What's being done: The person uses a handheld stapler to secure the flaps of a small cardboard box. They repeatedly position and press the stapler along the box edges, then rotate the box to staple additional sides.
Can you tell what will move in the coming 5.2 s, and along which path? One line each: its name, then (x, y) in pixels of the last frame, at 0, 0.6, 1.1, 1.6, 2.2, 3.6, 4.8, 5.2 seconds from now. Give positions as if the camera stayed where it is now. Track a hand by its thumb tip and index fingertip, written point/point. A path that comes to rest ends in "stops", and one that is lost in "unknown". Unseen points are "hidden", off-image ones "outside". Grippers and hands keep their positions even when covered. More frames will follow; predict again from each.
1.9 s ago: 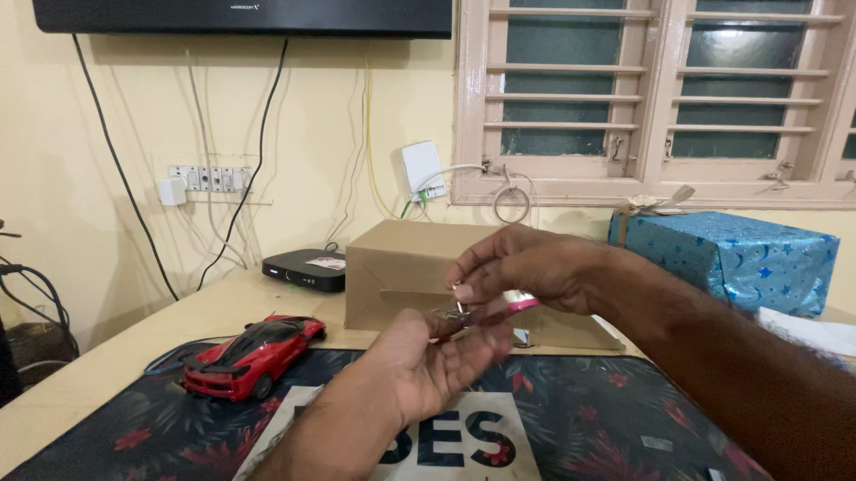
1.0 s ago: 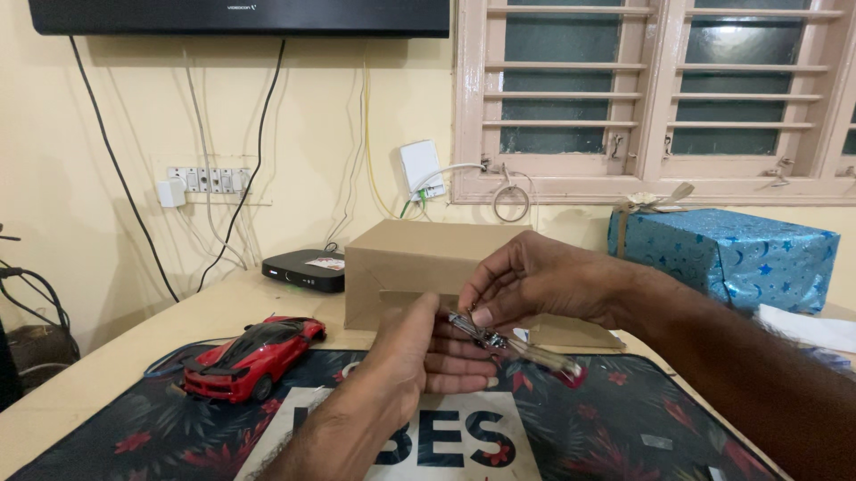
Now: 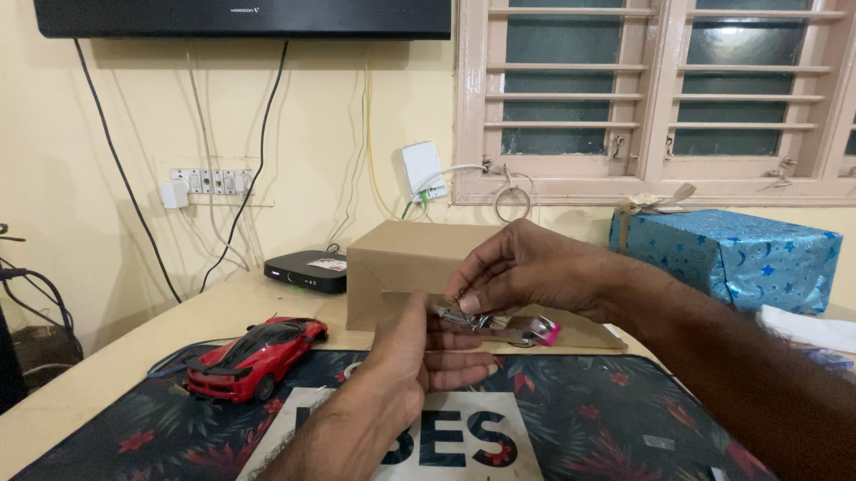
pink and silver stapler: (495, 325) (505, 345) (513, 340) (478, 327) (456, 343) (503, 280) (433, 322) (431, 322)
brown cardboard box: (436, 273) (436, 273) (436, 273) (436, 273) (436, 273) (436, 273) (436, 273) (461, 279)
left hand: (427, 292)/(469, 323) (430, 293)/(474, 327) (469, 295)/(483, 318) (430, 286)/(448, 308) (450, 299)/(465, 308) (529, 321)/(513, 303) (434, 307)/(445, 309) (414, 299)/(432, 308)
right hand: (467, 309)/(454, 300) (477, 312)/(472, 296) (477, 298)/(472, 293) (526, 342)/(477, 314) (472, 364)/(470, 302) (520, 278)/(503, 267) (519, 235)/(522, 266) (533, 254)/(523, 268)

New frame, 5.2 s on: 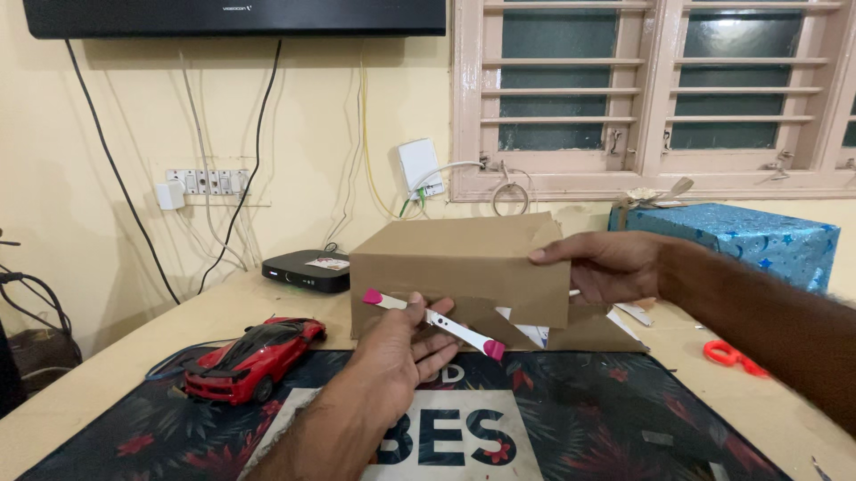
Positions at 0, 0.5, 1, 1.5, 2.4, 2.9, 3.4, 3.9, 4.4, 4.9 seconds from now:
pink and silver stapler: (433, 321) (413, 318) (396, 313) stops
brown cardboard box: (463, 278) (461, 274) (476, 281) (489, 288) (493, 290) (492, 288) (491, 284) (494, 281) (484, 287) (513, 280)
left hand: (416, 298)/(434, 307) (412, 296)/(413, 296) (404, 292)/(396, 295) (410, 295)/(396, 303) (414, 298)/(400, 309) (413, 297)/(392, 305) (413, 293)/(398, 302) (413, 294)/(390, 299) (412, 295)/(389, 303) (406, 293)/(395, 299)
right hand: (535, 252)/(525, 266) (545, 251)/(529, 277) (516, 279)/(507, 288) (557, 264)/(544, 288) (619, 328)/(617, 310) (609, 322)/(584, 290) (601, 306)/(601, 301) (558, 263)/(600, 238) (569, 222)/(543, 250) (604, 236)/(573, 247)

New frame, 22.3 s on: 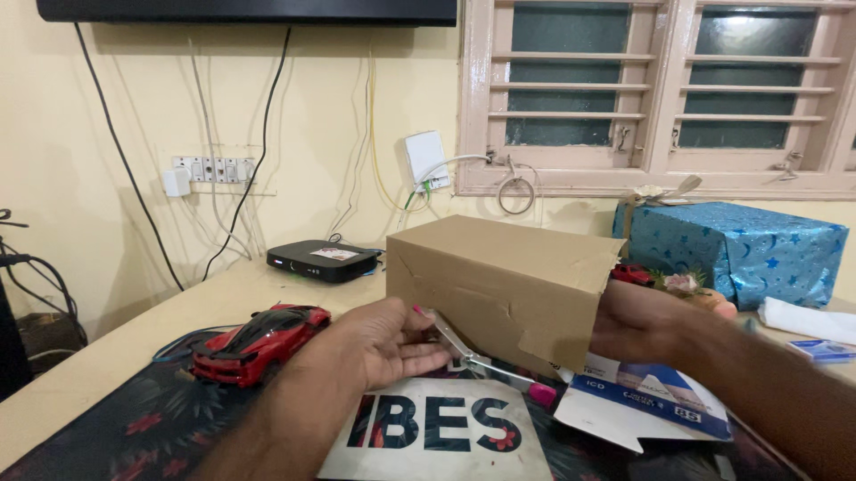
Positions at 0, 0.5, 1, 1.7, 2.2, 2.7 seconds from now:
pink and silver stapler: (477, 359) (507, 350) (559, 379) (594, 385) (602, 381) (608, 387)
left hand: (429, 317)/(439, 315) (469, 303)/(472, 304) (496, 336)/(510, 342) (523, 349)/(507, 336) (531, 348)/(519, 342) (518, 358)/(508, 357)
right hand: (586, 294)/(562, 304) (547, 336)/(556, 325) (538, 336)/(539, 314) (560, 348)/(546, 346) (553, 339)/(544, 329) (553, 372)/(544, 316)

